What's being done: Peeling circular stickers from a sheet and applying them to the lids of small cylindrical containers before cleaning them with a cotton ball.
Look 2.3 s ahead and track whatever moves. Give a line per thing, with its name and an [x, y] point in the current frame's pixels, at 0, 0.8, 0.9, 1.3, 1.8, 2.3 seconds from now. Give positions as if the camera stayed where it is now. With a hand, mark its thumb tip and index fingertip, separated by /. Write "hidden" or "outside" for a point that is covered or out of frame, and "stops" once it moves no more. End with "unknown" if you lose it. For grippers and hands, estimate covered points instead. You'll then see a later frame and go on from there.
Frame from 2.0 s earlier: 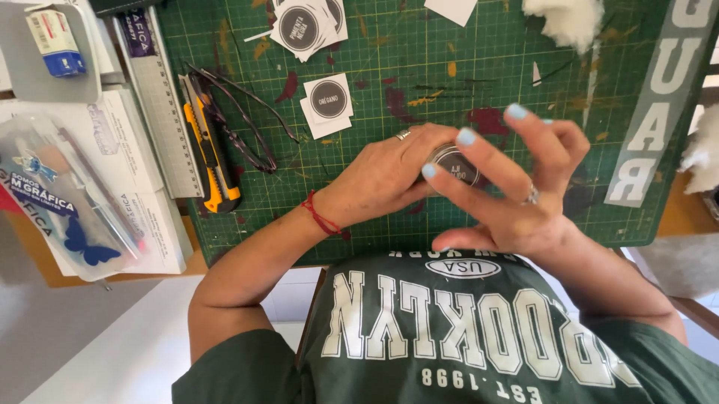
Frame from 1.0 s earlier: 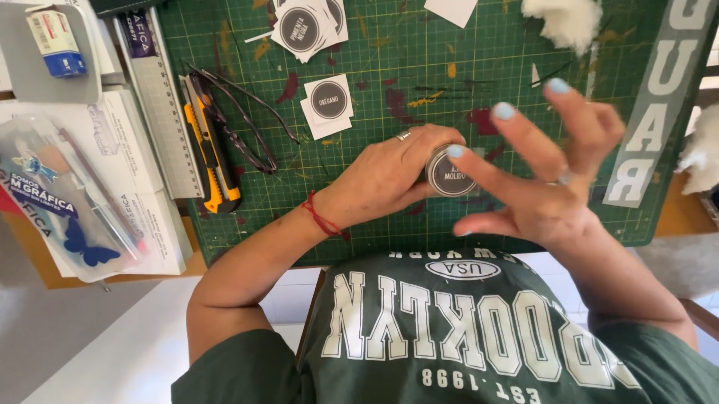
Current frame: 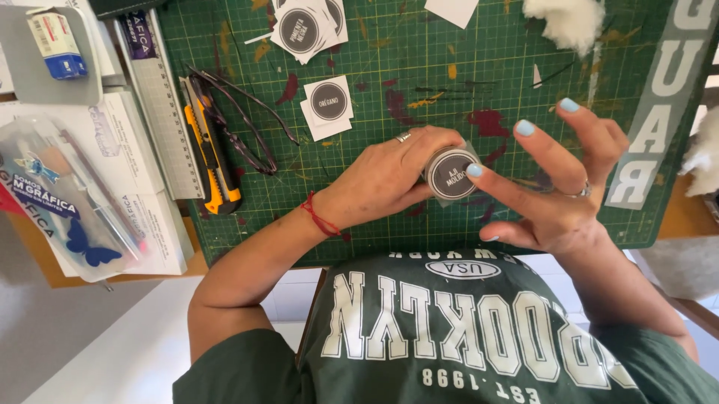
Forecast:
right hand: [487, 240]/[472, 175] [453, 189]/[514, 124] [453, 190]/[516, 127] [451, 197]/[494, 141] [442, 244]/[442, 192] [446, 248]/[436, 189]

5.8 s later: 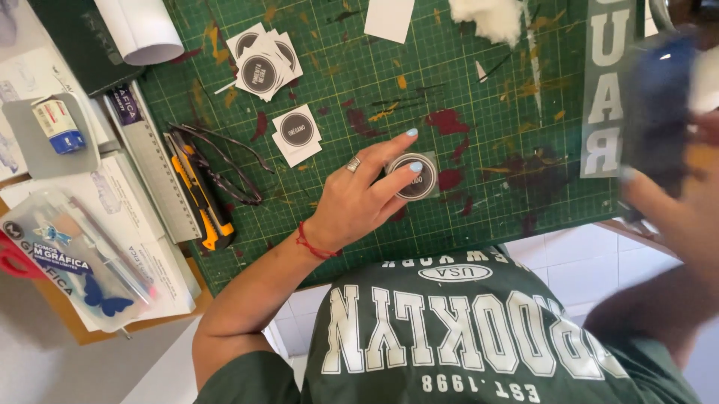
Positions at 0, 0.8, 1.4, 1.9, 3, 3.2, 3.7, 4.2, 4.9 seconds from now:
small jar with round black AJI MOLIDO lid label: [412, 177] [408, 179] [406, 177] [406, 177] [406, 178] [405, 178] [410, 177] [409, 171] outside
black smartphone: [658, 118] [595, 51] [600, 42] stops
left hand: [402, 180]/[411, 171] [413, 190]/[395, 127] [407, 182]/[410, 146] [411, 193]/[410, 146] [410, 187]/[411, 148] [414, 188]/[410, 146] [415, 188]/[410, 146] [412, 186]/[409, 142] outside
right hand: [599, 159]/[670, 105] [570, 82]/[669, 13] [410, 253]/[393, 197] [418, 241]/[398, 188] [417, 246]/[397, 191] [429, 228]/[415, 172] [434, 227]/[417, 167] [472, 237]/[460, 172] [507, 165]/[499, 132]

